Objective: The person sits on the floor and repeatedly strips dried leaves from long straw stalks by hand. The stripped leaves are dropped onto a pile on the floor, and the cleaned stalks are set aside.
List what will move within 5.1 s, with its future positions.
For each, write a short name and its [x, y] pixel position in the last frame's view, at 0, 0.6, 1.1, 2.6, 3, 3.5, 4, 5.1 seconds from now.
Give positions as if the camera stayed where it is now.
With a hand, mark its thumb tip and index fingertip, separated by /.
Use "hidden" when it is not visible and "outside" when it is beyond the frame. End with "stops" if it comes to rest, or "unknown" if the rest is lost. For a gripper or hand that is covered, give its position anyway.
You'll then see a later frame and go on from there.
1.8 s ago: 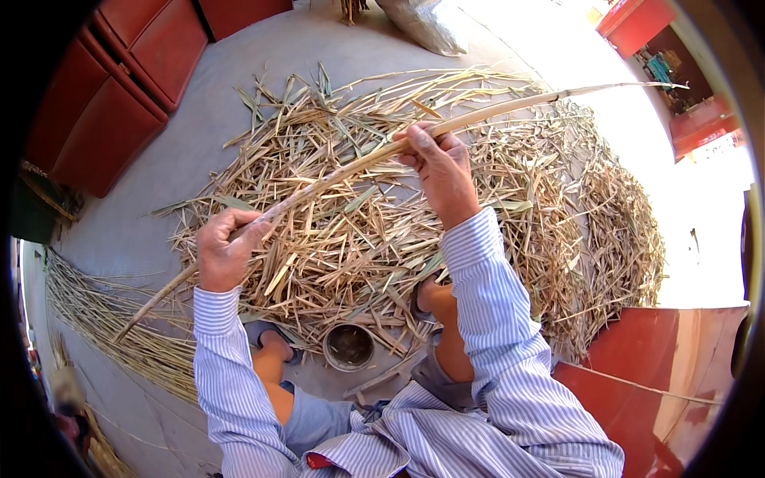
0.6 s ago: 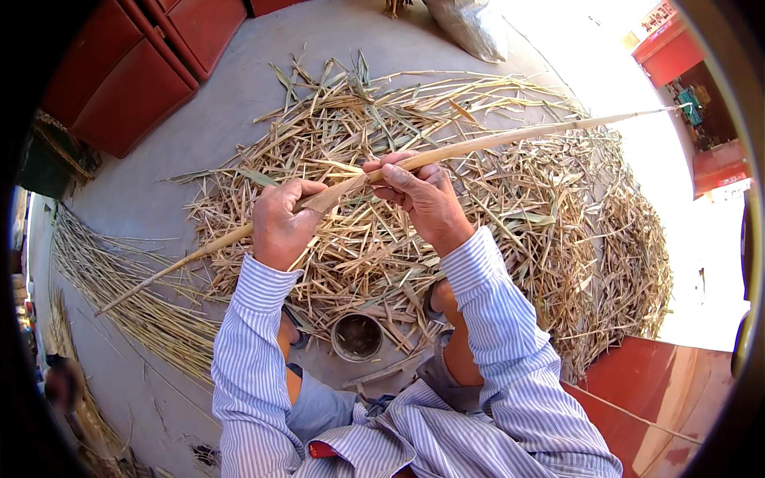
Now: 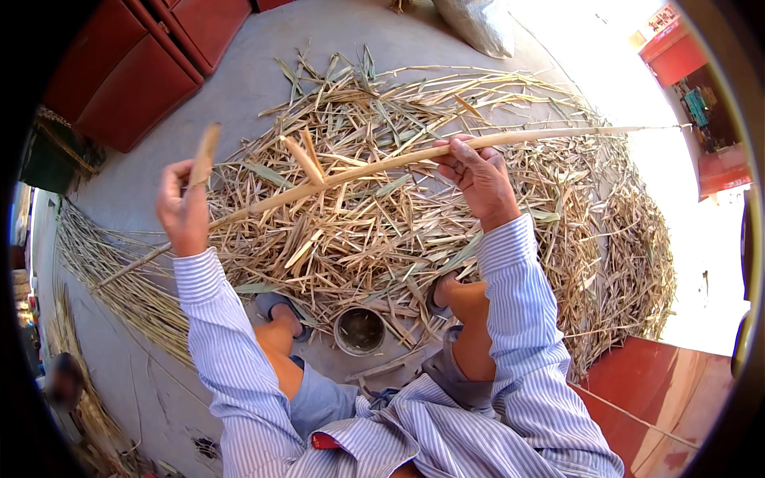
long dried straw stalk: [373, 168] [377, 167] [382, 171] [399, 151] [390, 158] [411, 151] [371, 162] [357, 157]
left hand: [207, 162]/[200, 164] [336, 185]/[320, 178] [293, 179]/[273, 176] [357, 173]/[333, 183] [338, 172]/[321, 200] [323, 178]/[306, 200] [306, 192]/[281, 178] [199, 221]/[187, 212]
right hand: [458, 141]/[451, 139] [473, 136]/[466, 133] [508, 130]/[501, 133] [399, 162]/[384, 162] [387, 170]/[372, 170] [455, 147]/[448, 147] [482, 137]/[469, 136] [498, 130]/[490, 136]

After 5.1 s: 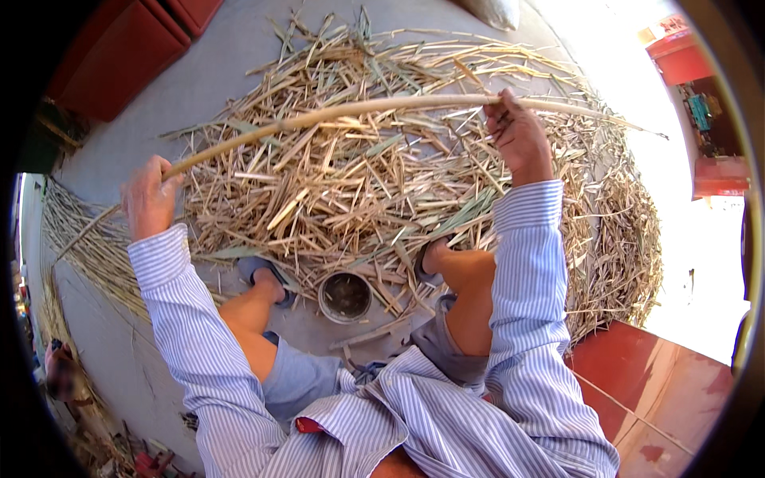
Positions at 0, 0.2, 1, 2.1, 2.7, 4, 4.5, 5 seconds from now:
long dried straw stalk: [347, 110] [340, 108] [288, 171] [404, 127] [348, 138] [385, 136] [390, 140] [396, 111]
left hand: [174, 180]/[161, 172] [246, 186]/[239, 168] [354, 297]/[354, 295] [341, 161]/[325, 149] [171, 135]/[183, 140] [308, 165]/[296, 162] [312, 187]/[291, 178] [335, 145]/[315, 136]
right hand: [502, 90]/[493, 96] [480, 87]/[470, 90] [462, 116]/[450, 109] [430, 109]/[412, 118] [439, 97]/[428, 106] [462, 89]/[452, 100] [518, 85]/[506, 95] [363, 136]/[348, 141]

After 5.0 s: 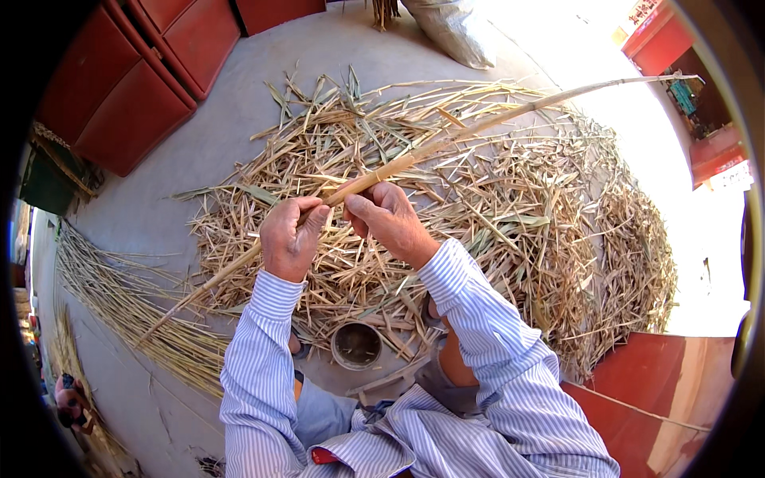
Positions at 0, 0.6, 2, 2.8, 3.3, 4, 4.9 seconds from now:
long dried straw stalk: [377, 176] [382, 173] [336, 208] [342, 188] [352, 197] [367, 206] [359, 206]
left hand: [329, 210]/[313, 203] [343, 208]/[326, 205] [258, 197]/[233, 194] [289, 233]/[277, 227] [329, 223]/[322, 220] [236, 192]/[229, 192] [282, 217]/[280, 222]
right hand: [351, 201]/[340, 206] [362, 192]/[351, 188] [398, 156]/[390, 159] [392, 152]/[385, 154] [379, 171]/[371, 170] [415, 165]/[411, 166] [432, 148]/[427, 148]

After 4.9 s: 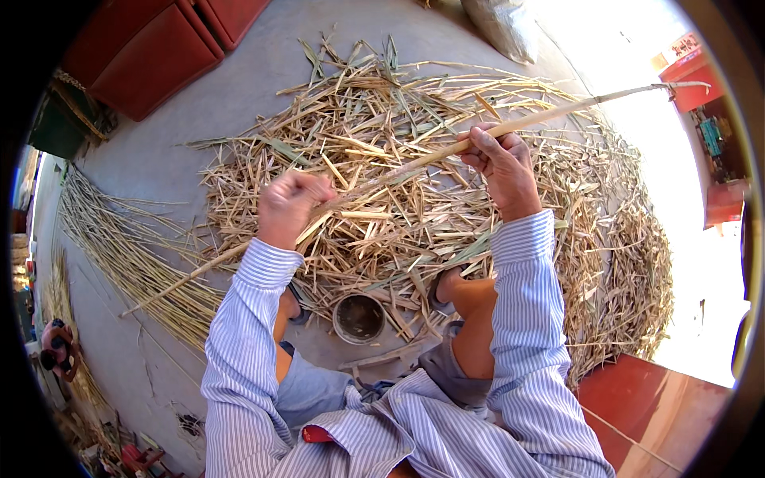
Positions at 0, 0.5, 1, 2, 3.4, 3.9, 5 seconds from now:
long dried straw stalk: [394, 174] [397, 178] [397, 169] [292, 199] [376, 169] [376, 167] [388, 167]
left hand: [310, 174]/[305, 179] [331, 209]/[326, 211] [313, 189]/[307, 185] [289, 211]/[272, 205] [247, 128]/[234, 124] [333, 192]/[324, 180] [327, 200]/[323, 205]
right hand: [480, 129]/[473, 128] [502, 141]/[492, 127] [500, 140]/[497, 132] [478, 123]/[470, 130] [430, 138]/[425, 149] [450, 131]/[443, 143] [486, 127]/[478, 118]

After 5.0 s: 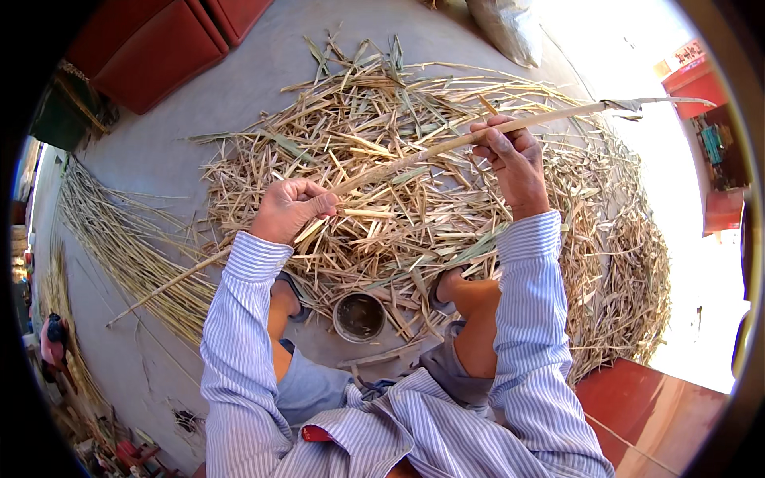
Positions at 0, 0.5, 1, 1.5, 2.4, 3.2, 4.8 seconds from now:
left hand: [334, 196]/[330, 201] [340, 195]/[324, 186] [348, 192]/[333, 173] [336, 190]/[326, 181] [386, 175]/[377, 168] [345, 181]/[330, 161] [308, 189]/[301, 183]
right hand: [495, 129]/[487, 120] [485, 124]/[475, 128] [421, 138]/[410, 145] [455, 136]/[442, 135] [427, 154]/[418, 150] [460, 142]/[455, 141] [503, 125]/[494, 134]

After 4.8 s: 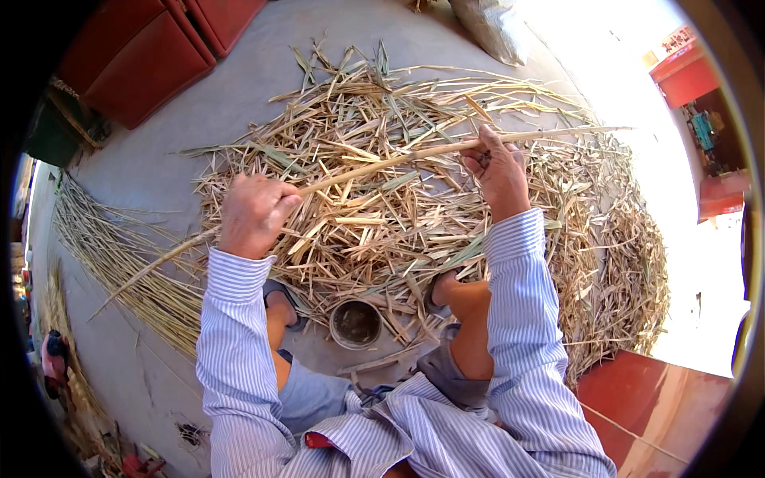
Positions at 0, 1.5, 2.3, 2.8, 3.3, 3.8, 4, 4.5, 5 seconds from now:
long dried straw stalk: [371, 168] [377, 165] [371, 173] [380, 169] [374, 176] [354, 192] [307, 200] [345, 158] [386, 163]
left hand: [297, 201]/[290, 195] [296, 160]/[282, 142] [278, 141]/[272, 143] [334, 190]/[329, 186] [350, 192]/[339, 186] [353, 201]/[333, 190] [361, 194]/[345, 190] [313, 185]/[301, 164] [374, 178]/[365, 164]
right hand: [489, 126]/[481, 135] [460, 140]/[452, 143] [474, 140]/[467, 144] [487, 137]/[478, 132] [489, 136]/[482, 138] [497, 138]/[492, 141] [509, 146]/[503, 145] [473, 140]/[464, 146] [432, 154]/[427, 151]

